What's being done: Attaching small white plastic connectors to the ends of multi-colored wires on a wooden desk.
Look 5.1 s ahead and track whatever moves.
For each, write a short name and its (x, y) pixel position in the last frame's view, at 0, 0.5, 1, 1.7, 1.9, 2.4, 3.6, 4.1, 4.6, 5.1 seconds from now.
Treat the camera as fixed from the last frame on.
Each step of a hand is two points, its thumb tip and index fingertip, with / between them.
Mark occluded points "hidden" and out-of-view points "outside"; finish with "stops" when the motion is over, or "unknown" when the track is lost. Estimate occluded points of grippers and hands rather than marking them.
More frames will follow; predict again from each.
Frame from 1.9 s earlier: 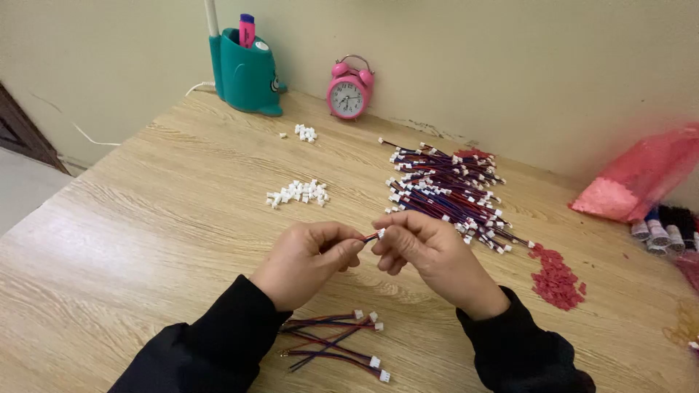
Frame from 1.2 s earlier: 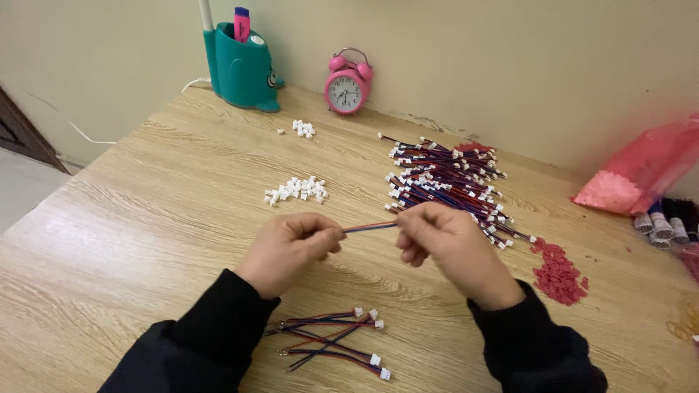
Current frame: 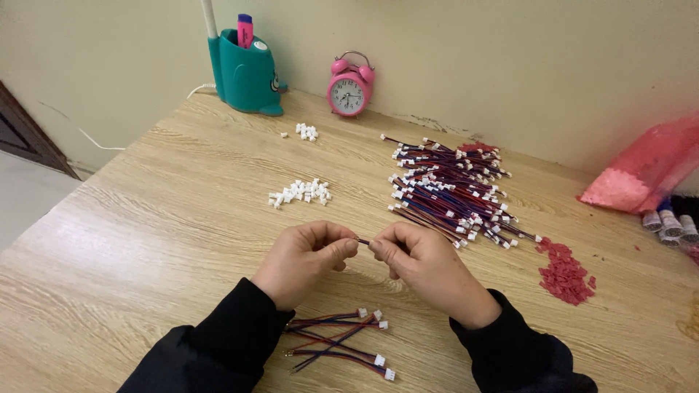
red and blue wire with white plug: (368, 242) (368, 240) (368, 242) (370, 239) (367, 248) (364, 249) (358, 253) (361, 259) (358, 262) (358, 265)
small white plastic connector: hidden hidden hidden hidden hidden hidden hidden (338, 246) (343, 256) (345, 261)
left hand: (354, 244)/(354, 239) (355, 235)/(356, 236) (354, 236)/(355, 235) (360, 237)/(359, 234) (358, 247)/(359, 246) (302, 207)/(304, 195) (309, 223)/(309, 218) (334, 247)/(337, 245) (340, 262)/(347, 245) (338, 263)/(344, 254)
right hand: (376, 242)/(372, 250) (372, 235)/(371, 251) (372, 239)/(372, 253) (375, 237)/(374, 249) (370, 248)/(363, 248) (369, 250)/(364, 252) (365, 256)/(361, 258) (367, 260)/(363, 264) stops

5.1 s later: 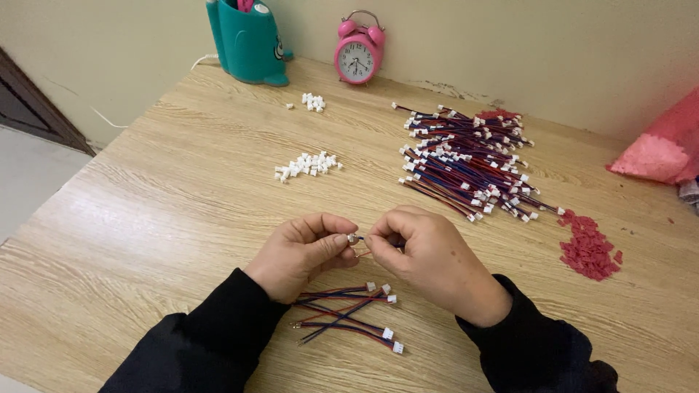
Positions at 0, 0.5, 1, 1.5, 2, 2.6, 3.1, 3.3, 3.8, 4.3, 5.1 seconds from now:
left hand: (345, 240)/(352, 230) (346, 240)/(352, 231) (345, 244)/(352, 235) (346, 245)/(354, 236) (342, 241)/(349, 234) (351, 249)/(352, 231) (356, 255)/(355, 235) (356, 252)/(355, 232) (353, 244)/(359, 236) stops
right hand: (370, 241)/(375, 243) (371, 239)/(374, 246) (373, 245)/(378, 249) (372, 244)/(381, 250) (372, 243)/(379, 251) (372, 247)/(378, 255) (367, 251)/(373, 260) stops

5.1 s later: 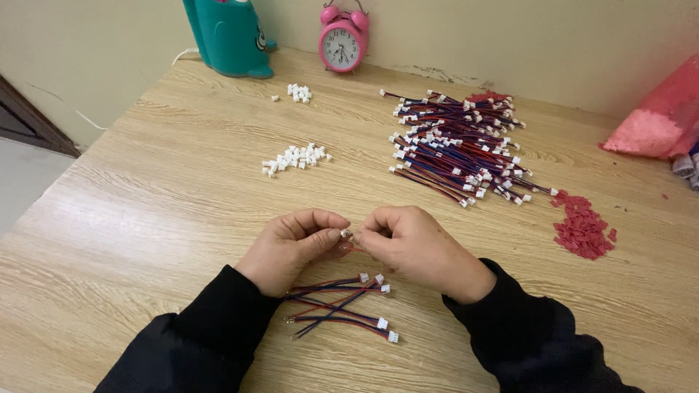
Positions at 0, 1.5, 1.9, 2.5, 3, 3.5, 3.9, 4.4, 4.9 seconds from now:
red and blue wire with white plug: (355, 238) (353, 235) (351, 229) (349, 232) (347, 229) (348, 228) (348, 228) (343, 229) (342, 224)
small white plastic connector: (345, 233) (345, 233) (343, 227) (344, 227) (344, 225) (341, 223) (341, 225) (333, 222) (332, 222)
left hand: (342, 236)/(349, 227) (346, 238)/(350, 226) (337, 228)/(342, 215) (340, 225)/(345, 224) (338, 228)/(343, 230) (334, 224)/(338, 225) (339, 223)/(342, 225) (327, 219)/(327, 211) (326, 221)/(329, 206)
right hand: (359, 236)/(363, 246) (356, 235)/(358, 240) (356, 229)/(356, 234) (352, 229)/(353, 232) (349, 230)/(354, 241) (351, 227)/(349, 235) (348, 227)/(347, 232) (343, 238)/(346, 235) (349, 232)/(353, 233)

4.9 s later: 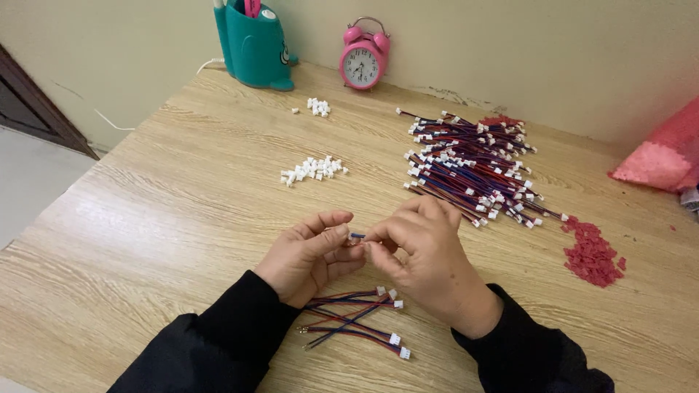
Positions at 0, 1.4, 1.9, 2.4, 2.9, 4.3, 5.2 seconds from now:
red and blue wire with white plug: (362, 238) (366, 243) (389, 231) (450, 228) stops
red and blue wire with white plug: (345, 294) (345, 294) (345, 294) (346, 299) (372, 255) (387, 227) (355, 241)
small white plastic connector: (348, 235) (356, 240) (370, 228) (399, 217) (399, 217) (399, 217) hidden
left hand: (343, 233)/(346, 219) (347, 241)/(350, 221) (349, 229)/(348, 215) (354, 316)/(341, 249) (347, 321)/(330, 221) (346, 237)/(354, 240) (343, 241)/(348, 246)
right hand: (368, 246)/(372, 247) (372, 238)/(379, 252) (377, 231)/(384, 228) (371, 294)/(376, 287) (399, 245)/(401, 246) (422, 216)/(420, 208) (363, 240)/(359, 246)

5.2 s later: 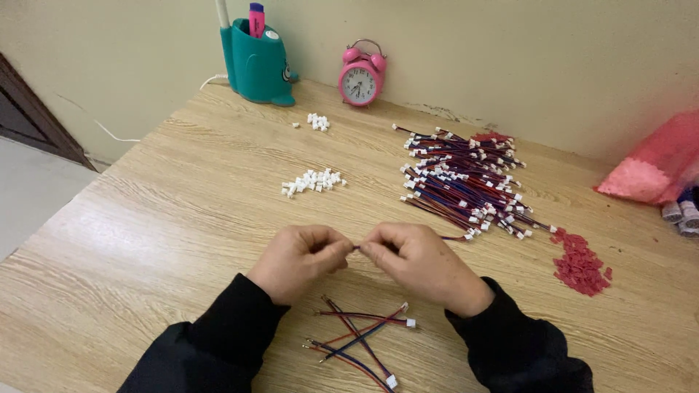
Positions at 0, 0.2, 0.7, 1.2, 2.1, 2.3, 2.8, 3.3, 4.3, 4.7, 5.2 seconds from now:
red and blue wire with white plug: (359, 247) (375, 229) (367, 238) (362, 233) (377, 231) (378, 229) (362, 246) stops
left hand: (346, 248)/(351, 253) (326, 219)/(335, 225) (356, 243)/(355, 240) (350, 235)/(352, 235) (341, 186)/(346, 175) (349, 181)/(347, 183) (334, 237)/(337, 225) (330, 228)/(339, 223) (335, 235)/(347, 234) stops
right hand: (366, 246)/(362, 253) (384, 232)/(382, 241) (376, 239)/(371, 247) (369, 233)/(362, 234) (374, 237)/(375, 246) (376, 236)/(377, 245) (366, 249)/(363, 252) (361, 249)/(360, 252) (364, 248)/(366, 252) stops

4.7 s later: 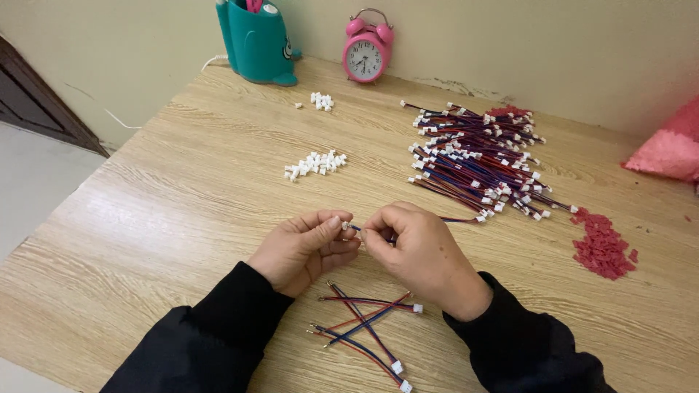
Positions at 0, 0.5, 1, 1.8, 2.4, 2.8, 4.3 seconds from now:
small white plastic connector: (345, 225) (346, 225) (349, 227) (356, 232) (358, 230) (342, 218) (345, 225)
left hand: (336, 220)/(349, 219) (337, 221)/(350, 220) (342, 222)/(351, 219) (348, 229)/(353, 223) (354, 228)/(357, 224) (338, 213)/(345, 212) (340, 221)/(342, 206)
right hand: (364, 234)/(368, 239) (367, 233)/(370, 239) (368, 234)/(373, 240) (368, 237)/(366, 240) (364, 233)/(360, 240) (355, 234)/(349, 227) (359, 226)/(360, 232)

